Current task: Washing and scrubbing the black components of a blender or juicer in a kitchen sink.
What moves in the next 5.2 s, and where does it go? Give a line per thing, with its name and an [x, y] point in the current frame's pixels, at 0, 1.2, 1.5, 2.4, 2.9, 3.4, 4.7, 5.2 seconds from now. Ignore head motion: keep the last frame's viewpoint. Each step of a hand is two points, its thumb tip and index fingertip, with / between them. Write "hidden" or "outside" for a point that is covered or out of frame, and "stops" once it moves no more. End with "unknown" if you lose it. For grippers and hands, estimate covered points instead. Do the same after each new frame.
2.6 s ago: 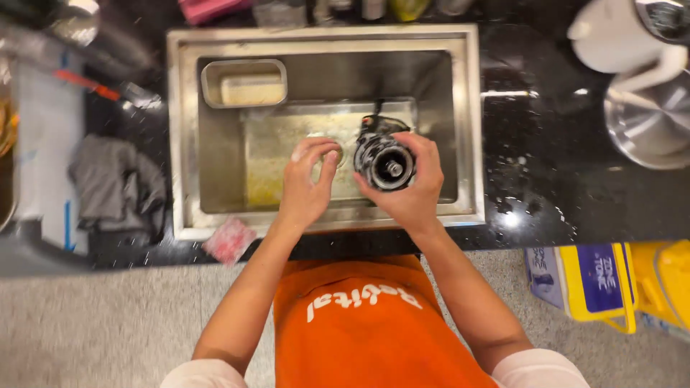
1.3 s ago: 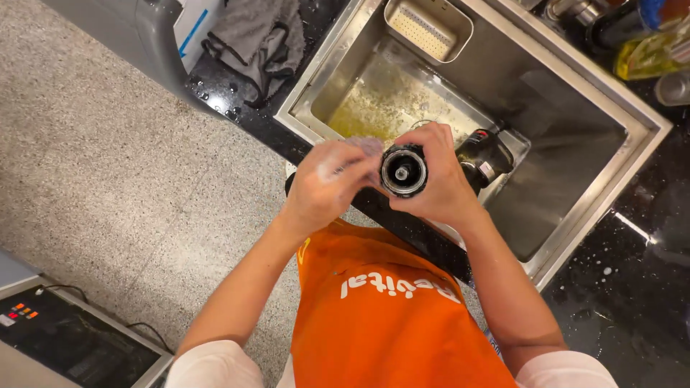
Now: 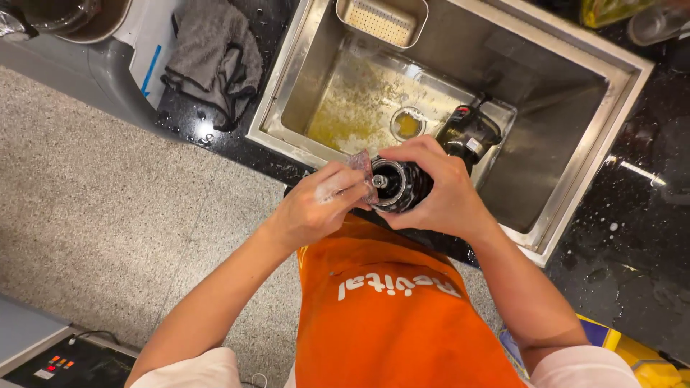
black juicer auger: [397, 183] [418, 193] [432, 213] [420, 199] [426, 200] [425, 196] [425, 196] [431, 216]
pink scrubbing sponge: [361, 172] [384, 183] [405, 198] [372, 201] [392, 192] [388, 205] [404, 216] [397, 236]
left hand: [361, 203]/[366, 185] [363, 215]/[381, 193] [377, 230]/[396, 211] [384, 216]/[384, 212] [378, 213]/[392, 200] [405, 213]/[415, 166] [407, 206]/[398, 198] [411, 229]/[403, 195]
right hand: [385, 210]/[384, 155] [402, 221]/[407, 162] [433, 254]/[422, 164] [404, 229]/[442, 131] [415, 231]/[439, 118] [421, 228]/[428, 118] [420, 229]/[423, 143] [422, 250]/[409, 171]

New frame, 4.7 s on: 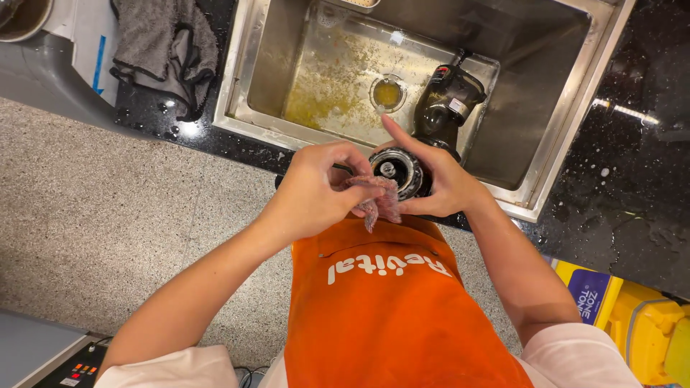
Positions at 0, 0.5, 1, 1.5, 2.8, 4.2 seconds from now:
black juicer auger: [397, 174] [403, 195] [402, 188] [388, 160] [394, 152] [383, 151]
pink scrubbing sponge: [376, 198] [371, 220] [379, 217] [402, 194] [413, 183] [257, 114]
left hand: [376, 188]/[367, 181] [383, 211]/[372, 177] [385, 210]/[368, 170] [400, 177]/[370, 128] [406, 169]/[401, 124] [241, 121]/[229, 105]
right hand: [397, 208]/[388, 118] [400, 230]/[374, 151] [411, 215]/[378, 133] [366, 187]/[423, 114] [393, 162]/[409, 119] [349, 152]/[387, 108]

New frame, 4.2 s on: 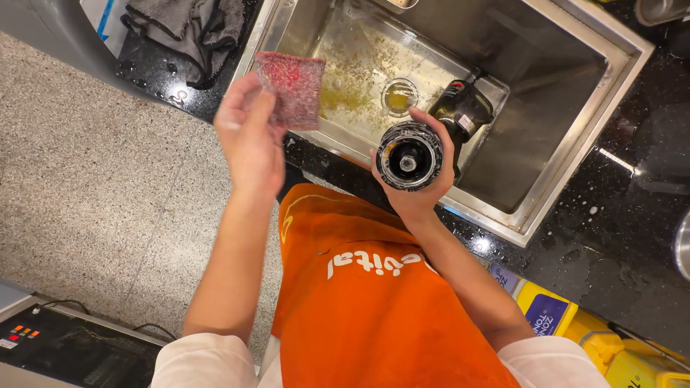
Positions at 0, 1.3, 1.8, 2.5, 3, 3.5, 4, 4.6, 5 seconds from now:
black juicer auger: [410, 156] [422, 178] [410, 167] [405, 148] [416, 144] [414, 160] [430, 152] [414, 149] [409, 149]
pink scrubbing sponge: [289, 91] [400, 166] [378, 166] [364, 182] [315, 136] [334, 124] [387, 166] [389, 171] [390, 179]
left hand: [271, 94]/[262, 74] [385, 201]/[398, 177] [379, 189]/[378, 170] [358, 160]/[369, 159] [310, 123]/[317, 129] [337, 126]/[332, 116] [387, 168]/[392, 154] [388, 174]/[391, 164] [384, 163]/[397, 162]
right hand: [374, 150]/[426, 115] [408, 217]/[405, 161] [388, 193]/[401, 151] [390, 149]/[427, 117] [398, 154]/[429, 122] [390, 166]/[430, 130] [398, 145]/[460, 124] [393, 148]/[439, 122] [399, 146]/[432, 126]

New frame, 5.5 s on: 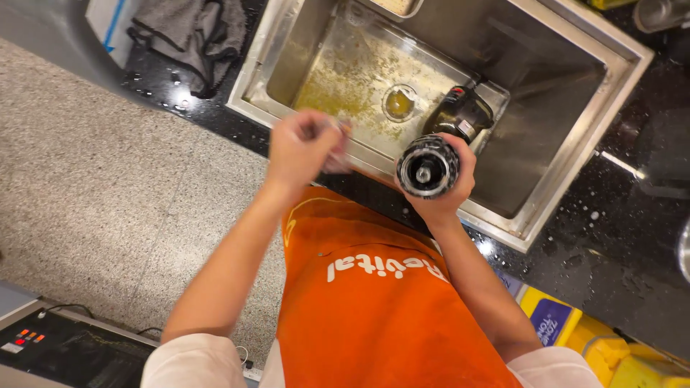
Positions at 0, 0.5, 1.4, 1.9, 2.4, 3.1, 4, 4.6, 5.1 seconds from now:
black juicer auger: [428, 166] [423, 170] [404, 175] [396, 189] [398, 226] [422, 227] [413, 234] [416, 251] [411, 227]
pink scrubbing sponge: [335, 148] [319, 95] [394, 148] [394, 166] [413, 203] hidden hidden hidden [361, 195]
left hand: [337, 129]/[337, 130] [337, 102]/[326, 87] [382, 177]/[398, 150] [376, 181]/[397, 166] [397, 201]/[404, 210] [410, 217]/[426, 210] [415, 244]/[420, 243] [411, 248]/[409, 238] [390, 226]/[374, 209]
right hand: [398, 161]/[446, 139] [390, 180]/[422, 138] [385, 203]/[394, 158] [390, 217]/[395, 169] [430, 255]/[390, 226] [433, 242]/[383, 206] [446, 254]/[386, 225] [432, 254]/[403, 236] [441, 254]/[389, 229]

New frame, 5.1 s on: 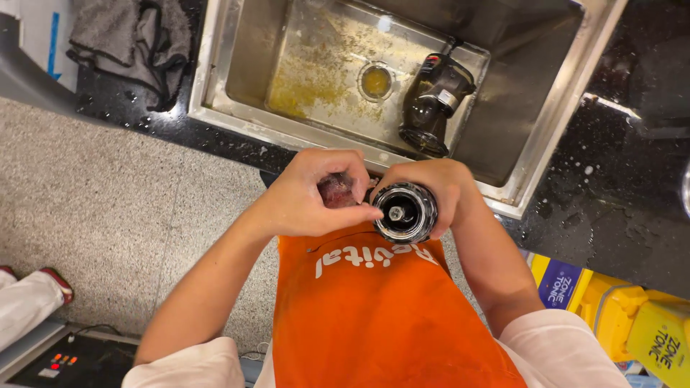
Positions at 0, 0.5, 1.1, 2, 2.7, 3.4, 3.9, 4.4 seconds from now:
black juicer auger: [404, 212] [365, 164] [454, 102] [465, 77] [470, 81] [449, 77] [477, 95] [439, 73]
pink scrubbing sponge: [339, 191] [252, 149] [261, 157] [275, 169] stops
left hand: [374, 218]/[355, 203] [274, 132]/[264, 116] [291, 109]/[278, 98] outside/[481, 1] [449, 55]/[463, 70] [450, 52]/[440, 57] [453, 66]/[459, 82] [431, 41]/[415, 76]
right hand: [438, 235]/[383, 217] [366, 198]/[345, 148] [418, 114]/[453, 85] [434, 88]/[463, 70] [451, 84]/[495, 72] [472, 52]/[455, 53] [517, 82]/[519, 85] [478, 52]/[452, 60]

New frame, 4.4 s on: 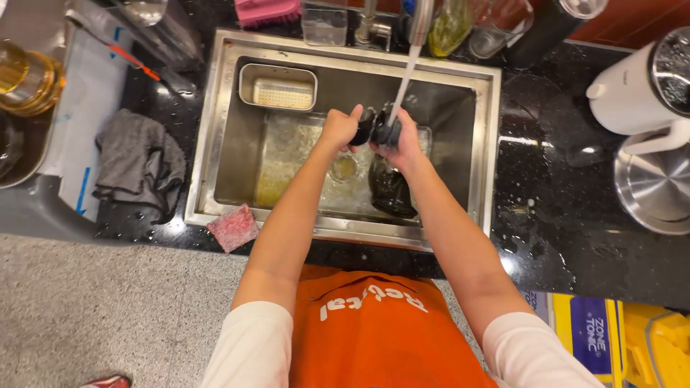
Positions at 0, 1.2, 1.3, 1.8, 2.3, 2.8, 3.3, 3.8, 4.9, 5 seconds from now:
black juicer auger: [375, 127] [393, 129] [386, 129] [374, 130] [398, 134] [386, 124] [392, 114] [391, 126] [401, 153] [404, 160]
left hand: [361, 106]/[357, 134] [377, 102]/[367, 119] [367, 105]/[360, 118] [361, 102]/[357, 119] [385, 98]/[381, 114] [383, 90]/[390, 98] [406, 103]/[405, 101] [407, 114]/[391, 110] [370, 132]/[371, 131] [369, 126]/[361, 123]
right hand: [399, 106]/[383, 116] [410, 104]/[405, 115] [401, 102]/[394, 111] [390, 106]/[386, 113] [414, 117]/[410, 120] [395, 114]/[374, 128] [402, 123]/[381, 118] [406, 113]/[385, 120] [399, 133]/[387, 150] [404, 140]/[390, 156]

